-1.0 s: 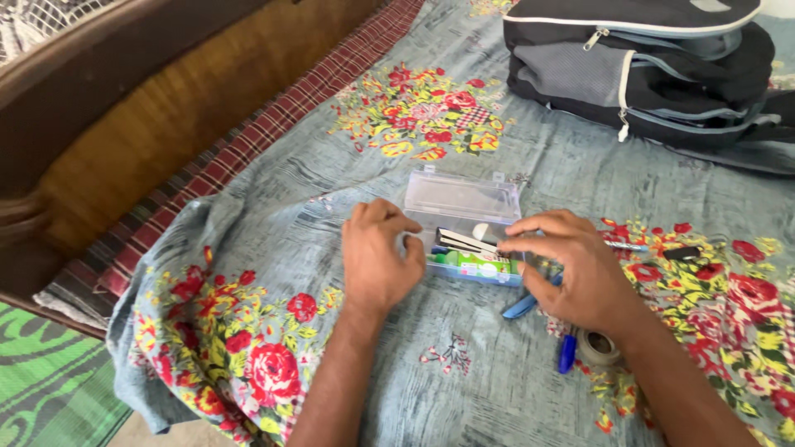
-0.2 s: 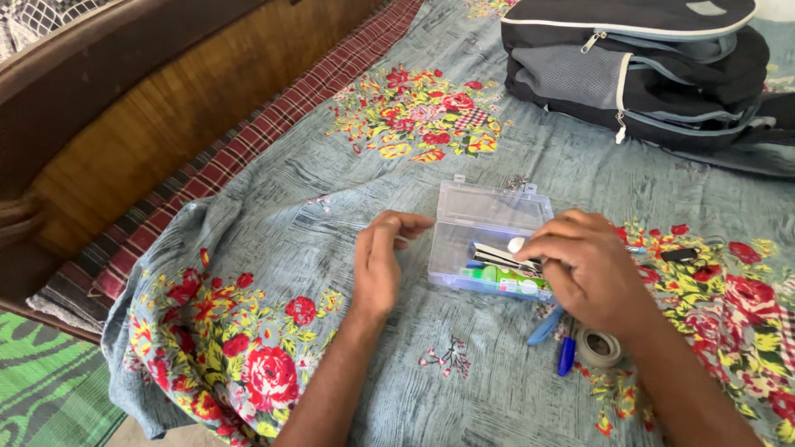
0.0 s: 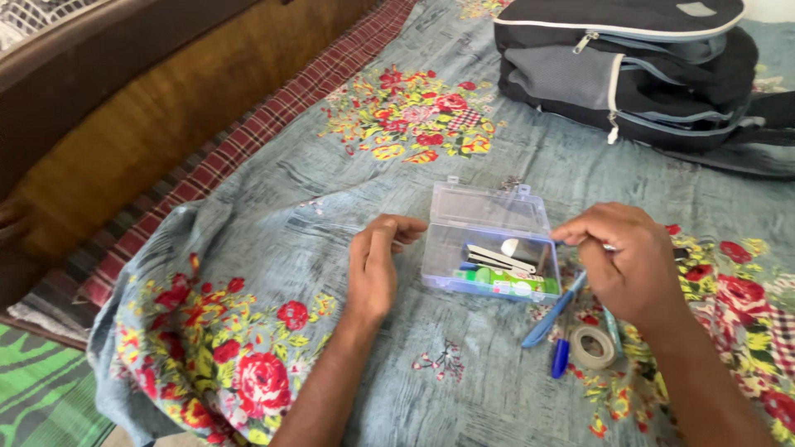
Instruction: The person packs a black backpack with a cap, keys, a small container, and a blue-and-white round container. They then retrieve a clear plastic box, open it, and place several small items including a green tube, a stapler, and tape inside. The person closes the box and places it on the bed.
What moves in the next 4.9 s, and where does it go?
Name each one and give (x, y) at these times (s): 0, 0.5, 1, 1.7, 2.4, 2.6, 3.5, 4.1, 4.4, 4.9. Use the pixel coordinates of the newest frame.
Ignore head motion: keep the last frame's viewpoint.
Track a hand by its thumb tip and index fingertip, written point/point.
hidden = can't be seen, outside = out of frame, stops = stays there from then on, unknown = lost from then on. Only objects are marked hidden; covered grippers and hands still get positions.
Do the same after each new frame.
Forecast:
roll of tape: (591, 346) (591, 346) (591, 346) (590, 342) (496, 252) (452, 251) (438, 252) (440, 244) stops
left hand: (388, 224)/(420, 230) (409, 231)/(431, 237) (413, 238)/(429, 231) (417, 241)/(430, 233) (418, 237)/(426, 229) (410, 217)/(415, 209) (449, 189)/(446, 177) (441, 182)/(442, 170) (444, 184)/(444, 171) (443, 181)/(441, 180)
right hand: (588, 240)/(559, 235) (565, 265)/(538, 260) (583, 304)/(577, 274) (577, 351)/(574, 313) (498, 267)/(503, 250) (451, 267)/(457, 250) (461, 274)/(440, 269) (481, 261)/(456, 255) (483, 266)/(455, 259) (555, 174)/(558, 221)

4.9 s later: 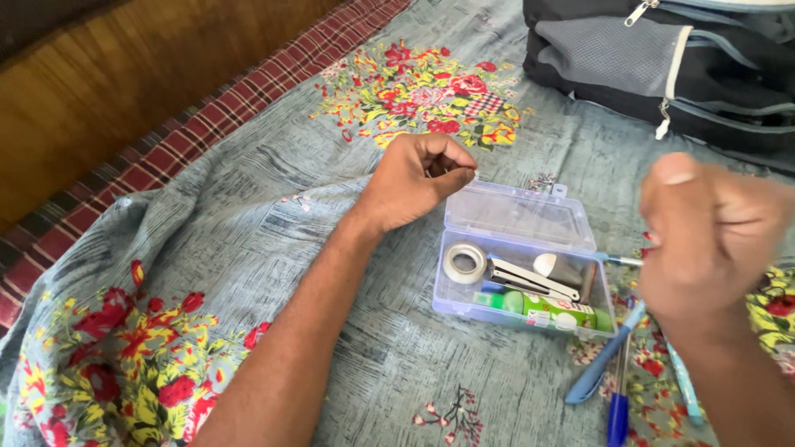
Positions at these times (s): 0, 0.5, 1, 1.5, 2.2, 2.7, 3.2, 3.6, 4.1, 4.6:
small red and black item: (754, 284) (754, 284) (754, 284) (743, 266) (727, 241) (524, 249) (507, 256) (477, 257) (476, 266) (458, 287)
left hand: (472, 175)/(469, 175) (487, 177)/(454, 189) (525, 200)/(507, 196) (517, 205)/(517, 198) (510, 197)/(509, 195) (517, 240)/(521, 237) (498, 241)/(514, 236) (500, 237)/(510, 233) (492, 247)/(484, 245) (467, 273)/(470, 266)
right hand: (674, 169)/(667, 242) (612, 175)/(638, 238) (519, 235)/(566, 260) (585, 229)/(591, 210) (728, 259)/(737, 245) (539, 259)/(539, 247) (525, 266)/(522, 241) (508, 283)/(489, 258) (506, 284)/(495, 260) (514, 301)/(477, 283)

